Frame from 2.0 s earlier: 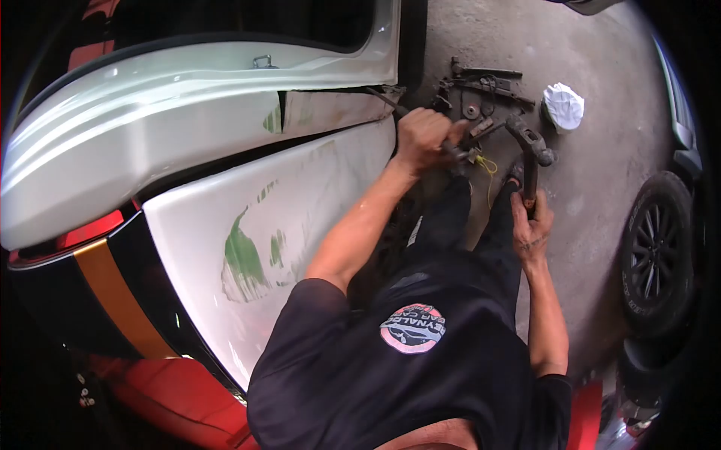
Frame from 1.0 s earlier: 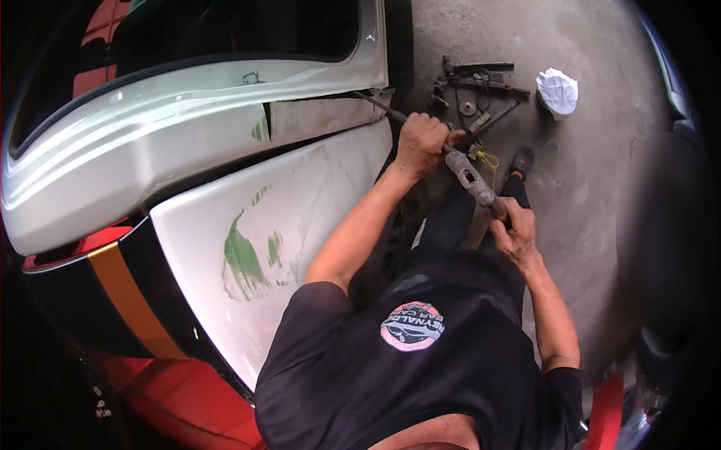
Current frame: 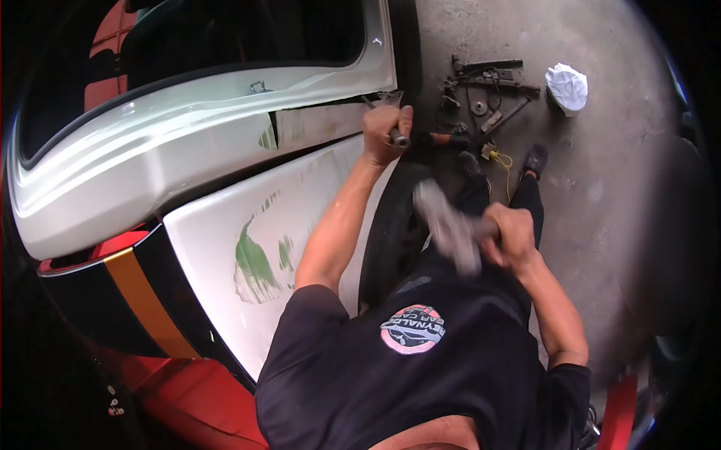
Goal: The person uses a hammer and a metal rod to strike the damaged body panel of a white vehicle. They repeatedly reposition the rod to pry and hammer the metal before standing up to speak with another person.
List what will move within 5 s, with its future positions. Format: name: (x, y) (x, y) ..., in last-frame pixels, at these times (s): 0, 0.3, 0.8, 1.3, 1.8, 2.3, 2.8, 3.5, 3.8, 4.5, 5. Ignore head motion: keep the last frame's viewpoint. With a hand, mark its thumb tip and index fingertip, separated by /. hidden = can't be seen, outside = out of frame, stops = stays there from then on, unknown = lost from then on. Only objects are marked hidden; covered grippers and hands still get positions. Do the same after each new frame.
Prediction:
ball-peen hammer: (467, 229) (461, 161) (454, 155) (451, 171) (471, 167) (502, 145) (531, 152) (506, 175) (487, 267) (449, 156) (448, 200)
metal pry rod: (385, 121) (390, 123) (385, 120) (379, 114) (386, 103) (419, 102) (412, 82) (387, 129) (355, 123) (378, 109) (375, 124)
left hand: (411, 106)/(399, 124) (421, 113)/(406, 128) (413, 110)/(399, 126) (394, 93)/(387, 111) (403, 86)/(398, 101) (454, 76)/(443, 93) (468, 56)/(450, 74) (414, 119)/(403, 130) (362, 95)/(365, 112) (391, 91)/(389, 110) (406, 109)/(392, 129)
right hand: (478, 220)/(489, 219) (474, 193)/(480, 186) (469, 193)/(476, 188) (464, 194)/(472, 193) (471, 183)/(475, 176) (505, 167)/(512, 167) (522, 178)/(529, 189) (508, 200)/(512, 191) (460, 227)/(463, 217) (458, 176)/(465, 172) (462, 211)/(461, 199)

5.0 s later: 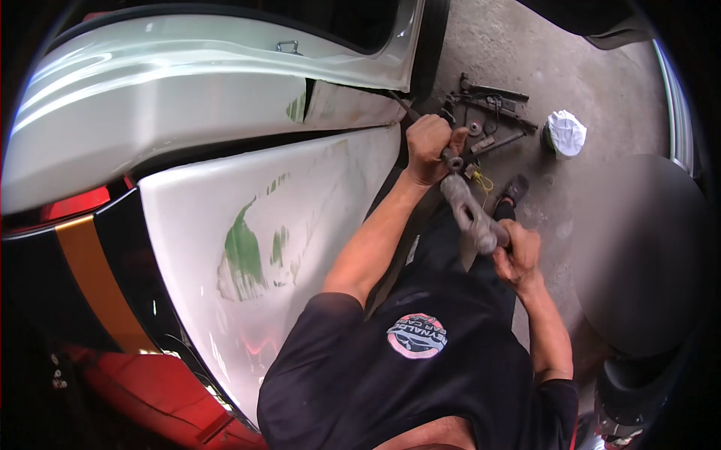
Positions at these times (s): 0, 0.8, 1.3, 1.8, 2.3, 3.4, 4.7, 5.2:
ball-peen hammer: (482, 225) (478, 205) (488, 199) (477, 182) (464, 191) (553, 189) (563, 350) (557, 350)
metal pry rod: (426, 129) (418, 130) (416, 132) (409, 132) (413, 131) (420, 118) (412, 122) (412, 117)
left hand: (464, 125)/(443, 140) (439, 109)/(432, 132) (439, 107)/(427, 130) (437, 114)/(422, 136) (434, 107)/(423, 130) (440, 102)/(427, 125) (441, 98)/(428, 116) (437, 95)/(421, 118)
right hand: (492, 239)/(497, 227) (482, 229)/(497, 231) (488, 222)/(500, 222) (472, 204)/(479, 209) (468, 215)/(470, 223) (514, 219)/(514, 223) (511, 304)/(517, 292) (502, 291)/(507, 280)

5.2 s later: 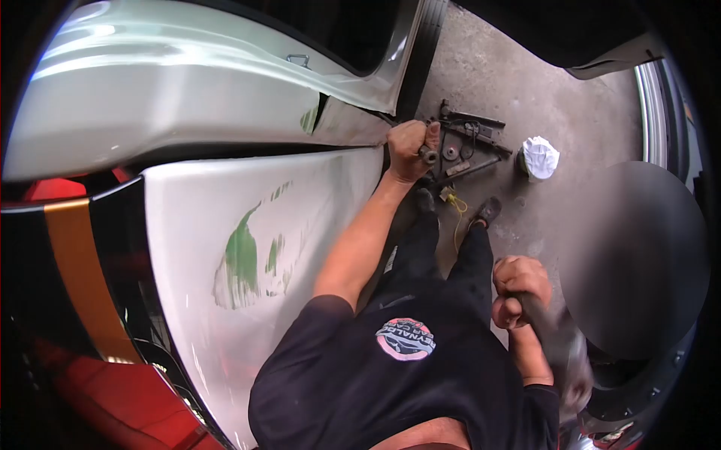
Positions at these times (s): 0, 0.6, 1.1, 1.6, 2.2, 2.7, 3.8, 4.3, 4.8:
ball-peen hammer: (549, 332) (514, 211) (491, 221) (440, 190) (471, 202) (503, 195) (515, 239) (526, 195) (523, 189)
metal pry rod: (412, 138) (447, 154) (432, 150) (412, 147) (407, 143) (404, 142) (443, 143) (457, 143) (433, 148)
left hand: (437, 120)/(420, 140) (479, 158)/(463, 169) (461, 145)/(443, 160) (435, 128)/(419, 147) (428, 123)/(415, 139) (425, 123)/(412, 139) (489, 141)/(462, 153) (500, 152)/(480, 158) (473, 162)/(452, 166)
right hand: (497, 286)/(499, 279) (509, 231)/(513, 239) (491, 240)/(496, 240) (453, 229)/(458, 234) (463, 235)/(467, 237) (487, 222)/(481, 225) (493, 253)/(490, 256) (509, 217)/(507, 222) (514, 217)/(514, 224)

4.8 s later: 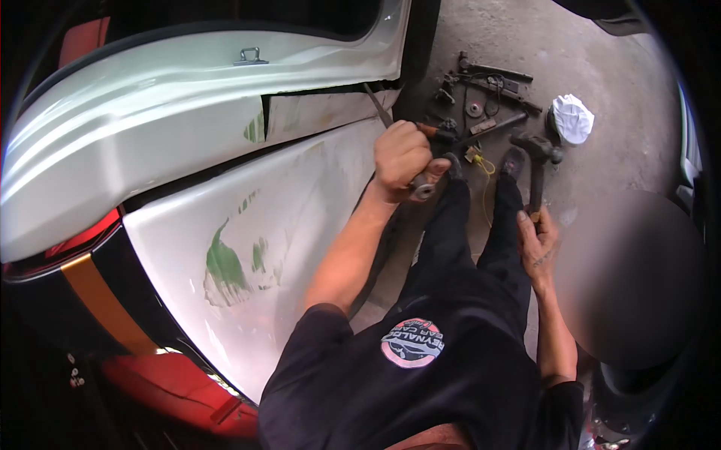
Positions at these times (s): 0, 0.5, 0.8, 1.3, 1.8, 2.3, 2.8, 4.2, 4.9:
ball-peen hammer: (536, 177) (492, 218) (478, 244) (495, 369) (503, 229) (484, 334) (488, 368) (456, 205) (463, 245)
metal pry rod: (398, 141) (388, 148) (376, 143) (367, 144) (392, 145) (369, 141) (384, 144) (378, 132) (378, 140)
left hand: (453, 156)/(426, 161) (428, 134)/(402, 154) (415, 127)/(390, 146) (395, 116)/(378, 144) (421, 124)/(401, 145) (403, 119)/(384, 142) (413, 121)/(393, 143) (414, 120)/(393, 139) (407, 116)/(388, 137)
right hand: (521, 212)/(522, 220) (472, 247)/(479, 253) (462, 280)/(467, 276) (452, 330)/(459, 323) (470, 265)/(474, 257) (439, 309)/(449, 295) (453, 339)/(456, 326) (460, 238)/(467, 234) (439, 267)/(450, 261)

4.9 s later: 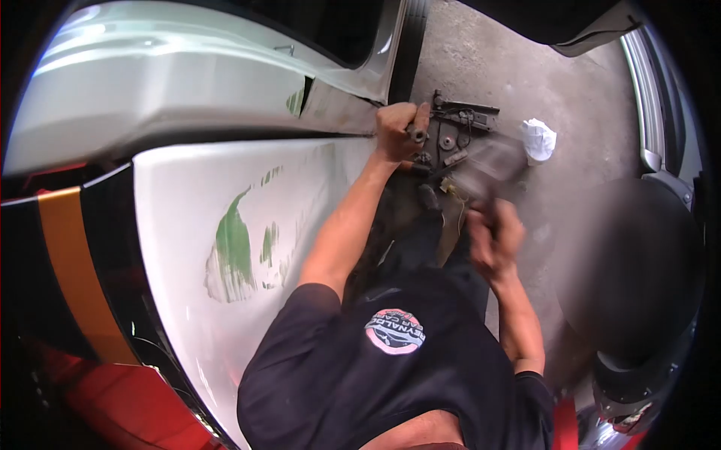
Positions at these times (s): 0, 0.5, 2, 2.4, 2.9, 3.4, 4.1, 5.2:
ball-peen hammer: (488, 191) (542, 247) (523, 171) (524, 171) (547, 152) (528, 134) (471, 136) (442, 87)
metal pry rod: (402, 124) (402, 121) (408, 108) (459, 121) (487, 129) (476, 116) (467, 150) (423, 103)
left hand: (428, 103)/(410, 122) (428, 99)/(412, 118) (431, 88)/(419, 107) (510, 132)/(491, 140) (537, 149)/(520, 153) (527, 126)/(509, 133) (518, 212)/(515, 193) (416, 97)/(422, 98)
right hand: (471, 215)/(479, 210) (500, 234)/(505, 233) (491, 182)/(494, 189) (507, 193)/(508, 197) (531, 176)/(531, 179) (521, 163)/(520, 166) (475, 155)/(466, 154) (437, 93)/(434, 90)

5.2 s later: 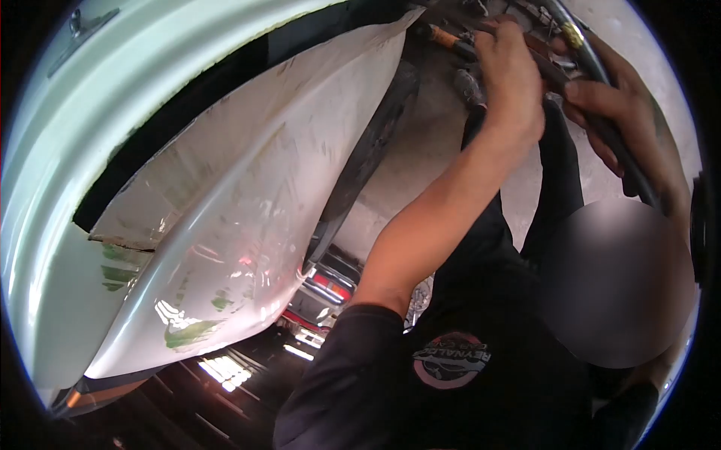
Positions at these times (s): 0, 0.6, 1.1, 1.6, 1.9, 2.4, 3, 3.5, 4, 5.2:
ball-peen hammer: (588, 62) (591, 46) (553, 40) (508, 141) (542, 38) outside outside outside hidden hidden
metal pry rod: (520, 51) (518, 39) (517, 56) (479, 117) (460, 124) (453, 114) (435, 119) (444, 126) (444, 141) (447, 157)
left hand: (506, 20)/(518, 23) (511, 12)/(525, 14) (542, 54)/(555, 57) (489, 112)/(496, 115) (460, 112)/(474, 115) (456, 109)/(468, 112) (440, 132)/(446, 134) (444, 143)/(448, 146) (439, 156)/(440, 158) (443, 169)/(440, 171)
right hand: (575, 81)/(561, 40) (573, 77)/(579, 26) (582, 138)/(593, 80) (497, 196)/(512, 176) (517, 71)/(526, 63) (451, 3)/outside (456, 1)/outside (441, 7)/outside (441, 13)/outside (445, 10)/outside

